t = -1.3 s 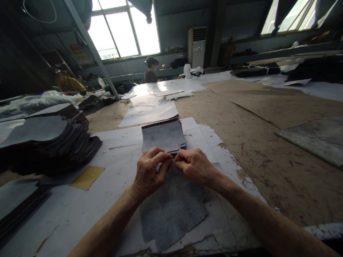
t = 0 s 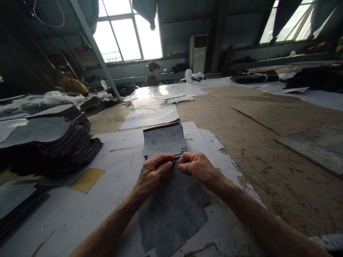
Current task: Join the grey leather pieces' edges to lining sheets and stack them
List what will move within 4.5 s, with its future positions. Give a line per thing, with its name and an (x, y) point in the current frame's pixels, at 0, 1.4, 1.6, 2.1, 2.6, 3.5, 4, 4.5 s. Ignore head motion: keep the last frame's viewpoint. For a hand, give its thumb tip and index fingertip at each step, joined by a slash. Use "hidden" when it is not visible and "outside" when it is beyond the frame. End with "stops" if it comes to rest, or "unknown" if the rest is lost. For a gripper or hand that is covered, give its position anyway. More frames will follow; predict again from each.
grey leather piece: (173, 205) (172, 204) (173, 203) (173, 205) (179, 205) hidden hidden (173, 177)
left hand: (173, 163)/(175, 160) (173, 163)/(172, 165) (174, 163)/(173, 159) (177, 164)/(175, 159) (176, 168)/(173, 174) unknown
right hand: (180, 167)/(180, 167) (180, 170)/(177, 168) (181, 168)/(176, 165) (175, 159)/(174, 162) (184, 152)/(183, 156) unknown

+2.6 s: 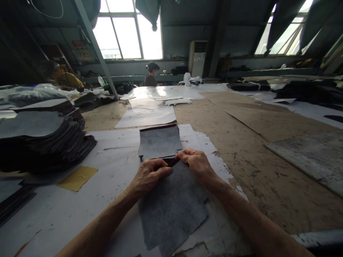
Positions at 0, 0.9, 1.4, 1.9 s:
grey leather piece: (173, 205) hidden hidden (168, 178)

